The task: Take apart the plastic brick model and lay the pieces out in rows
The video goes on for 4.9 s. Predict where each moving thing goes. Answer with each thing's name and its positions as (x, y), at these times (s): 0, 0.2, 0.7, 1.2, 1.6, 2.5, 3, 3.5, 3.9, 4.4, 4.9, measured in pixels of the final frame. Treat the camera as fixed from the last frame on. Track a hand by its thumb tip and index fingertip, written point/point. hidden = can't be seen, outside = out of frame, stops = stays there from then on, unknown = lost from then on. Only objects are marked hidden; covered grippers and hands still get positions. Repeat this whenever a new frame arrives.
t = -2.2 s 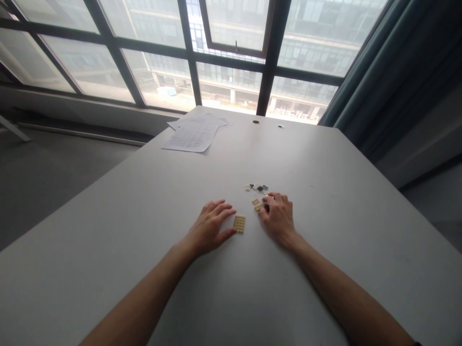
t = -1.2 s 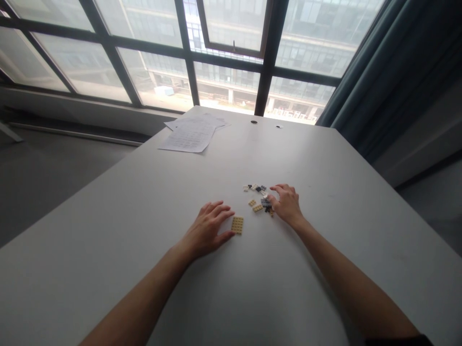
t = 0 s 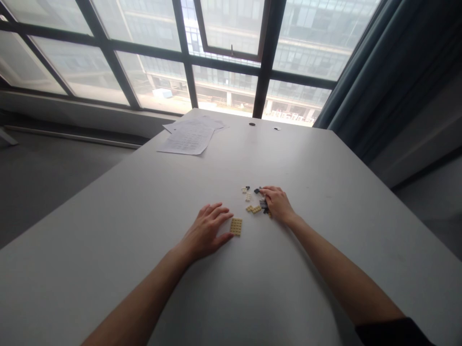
narrow tan brick: (270, 215) (270, 215) (270, 215) (270, 215) (270, 215) (270, 215) (269, 215) (269, 216) (251, 238) stops
small tan plate: (249, 209) (249, 209) (249, 209) (249, 209) (249, 209) (249, 209) (249, 209) (249, 209) (249, 209) (249, 207) (257, 201)
right hand: (266, 194)/(258, 191) (262, 197)/(253, 194) (278, 199)/(269, 197) (274, 209)/(271, 202) (274, 211)/(273, 205) (273, 217)/(271, 210) (270, 219)/(268, 214) (278, 207)/(269, 209) (252, 242)/(251, 237) (247, 209)/(247, 203) (259, 200)/(257, 197)

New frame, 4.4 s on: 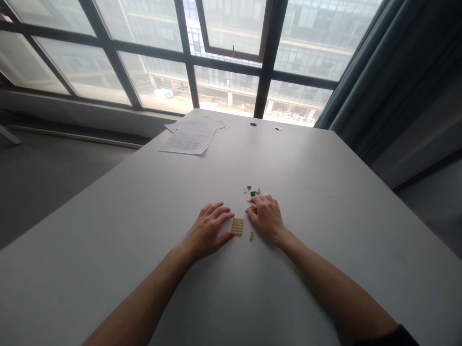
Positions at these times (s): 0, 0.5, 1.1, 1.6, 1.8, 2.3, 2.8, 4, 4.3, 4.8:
small tan plate: (250, 207) (259, 200) (255, 233) (250, 233) (252, 235) (254, 234) (254, 234) (255, 230) stops
long tan brick: (257, 209) (257, 209) (257, 209) (257, 209) (257, 209) (257, 209) (257, 209) (256, 209) (255, 223) (264, 228)
left hand: (232, 233)/(235, 216) (233, 233)/(235, 216) (233, 231)/(237, 223) (239, 238)/(243, 231) (244, 245)/(247, 237) (247, 249)/(251, 236) (245, 248)/(251, 236) (242, 237)/(249, 223) (250, 227)/(257, 219) (261, 228)/(263, 227)
right hand: (249, 208)/(248, 203) (260, 199)/(258, 196) (258, 237)/(254, 231) (250, 238)/(247, 230) (255, 241)/(253, 231) (256, 237)/(256, 233) (256, 236)/(256, 232) (258, 211)/(254, 210) (259, 222)/(259, 215) (266, 231)/(268, 223)

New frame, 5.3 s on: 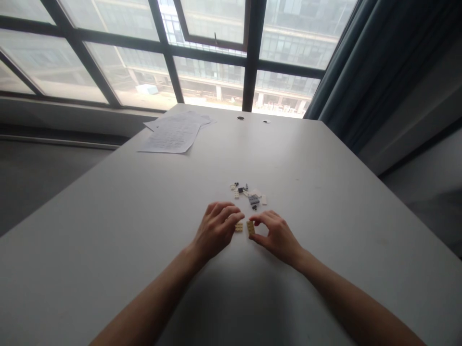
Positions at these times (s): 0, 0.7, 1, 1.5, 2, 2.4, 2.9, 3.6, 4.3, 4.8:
narrow gray brick: (255, 203) (255, 203) (255, 203) (255, 203) (252, 202) (244, 215) (247, 219) (247, 220) (247, 220) (245, 223)
left hand: (234, 221)/(243, 220) (231, 228)/(246, 224) (233, 234)/(251, 228) (216, 210)/(221, 201) (223, 212)/(229, 207) (244, 222)/(247, 210) (243, 222)/(248, 212) (245, 228)/(250, 223) (243, 228)/(245, 226) (240, 227)/(245, 223)
right hand: (251, 236)/(249, 224) (250, 234)/(250, 223) (248, 234)/(249, 223) (251, 203)/(257, 199) (254, 205)/(253, 205) (244, 219)/(246, 210) (250, 220)/(244, 212) (246, 229)/(251, 214) (244, 230)/(249, 214) (246, 228)/(247, 216)

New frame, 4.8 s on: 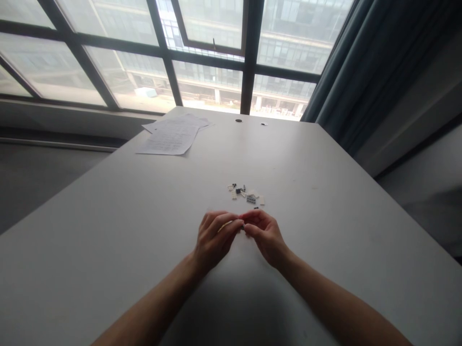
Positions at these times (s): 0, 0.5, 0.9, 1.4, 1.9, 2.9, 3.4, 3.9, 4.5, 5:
narrow gray brick: (243, 224) (244, 225) (260, 223) (255, 228) stops
gray wedge plate: (250, 198) (250, 198) (250, 198) (250, 198) (250, 198) (250, 198) (250, 198) (248, 197) (242, 202) (236, 218)
left hand: (238, 227)/(242, 224) (237, 225)/(241, 219) (242, 230)/(248, 226) (245, 236)/(252, 232) (245, 236)/(252, 232) (217, 207)/(219, 205) (217, 208)/(220, 207) (217, 209)/(220, 208) (226, 215)/(226, 210) (231, 220)/(232, 219)
right hand: (244, 228)/(245, 217) (245, 225)/(246, 217) (264, 229)/(254, 218) (257, 235)/(251, 220) (253, 233)/(250, 223) (258, 203)/(252, 202) (251, 205)/(249, 204) (252, 198)/(250, 199) (247, 205)/(244, 207) (242, 221)/(240, 221)

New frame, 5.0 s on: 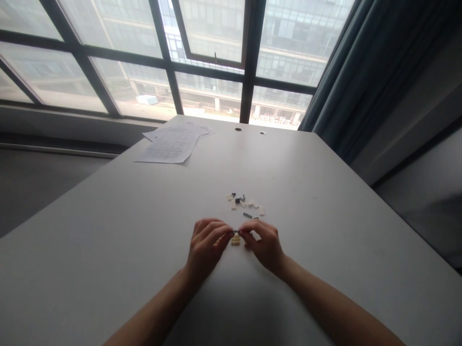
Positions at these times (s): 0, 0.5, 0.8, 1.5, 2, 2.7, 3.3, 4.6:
gray wedge plate: (236, 231) (235, 231) (232, 229) (230, 227) (230, 227) (255, 247) (261, 243) (260, 242)
white wedge plate: hidden hidden hidden (242, 204) (245, 206) (274, 238) (273, 244) (266, 241)
left hand: (230, 233)/(232, 232) (235, 238)/(236, 226) (233, 236)/(232, 223) (232, 235)/(230, 222) (234, 234)/(229, 221) (254, 254)/(256, 240) (259, 250)/(261, 236) (259, 247)/(263, 239)
right hand: (241, 234)/(240, 233) (236, 236)/(240, 230) (249, 212)/(248, 208) (245, 205)/(242, 206) (247, 208)/(244, 201) (275, 240)/(273, 237) (276, 248)/(272, 241) (267, 246)/(265, 237)

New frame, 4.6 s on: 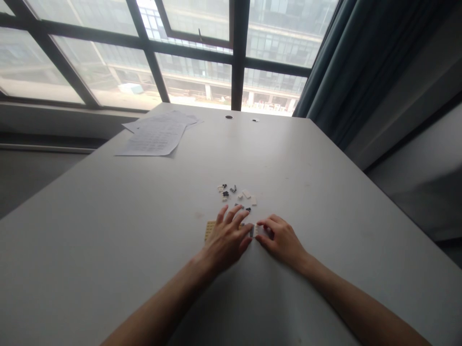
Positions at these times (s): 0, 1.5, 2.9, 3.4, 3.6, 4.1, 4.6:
cream plate: (224, 200) (223, 197) (242, 219) (241, 223) (235, 223) (239, 250) (239, 251)
left hand: (250, 237)/(254, 228) (226, 198)/(225, 192) (239, 229)/(240, 215) (241, 229)/(244, 217) (237, 232)/(237, 220) (238, 258)/(243, 242) (237, 271)/(244, 260)
right hand: (258, 235)/(256, 227) (270, 221)/(268, 216) (243, 225)/(245, 223) (243, 225)/(240, 228) (252, 226)/(248, 225) (255, 251)/(249, 247) (263, 223)/(259, 219)

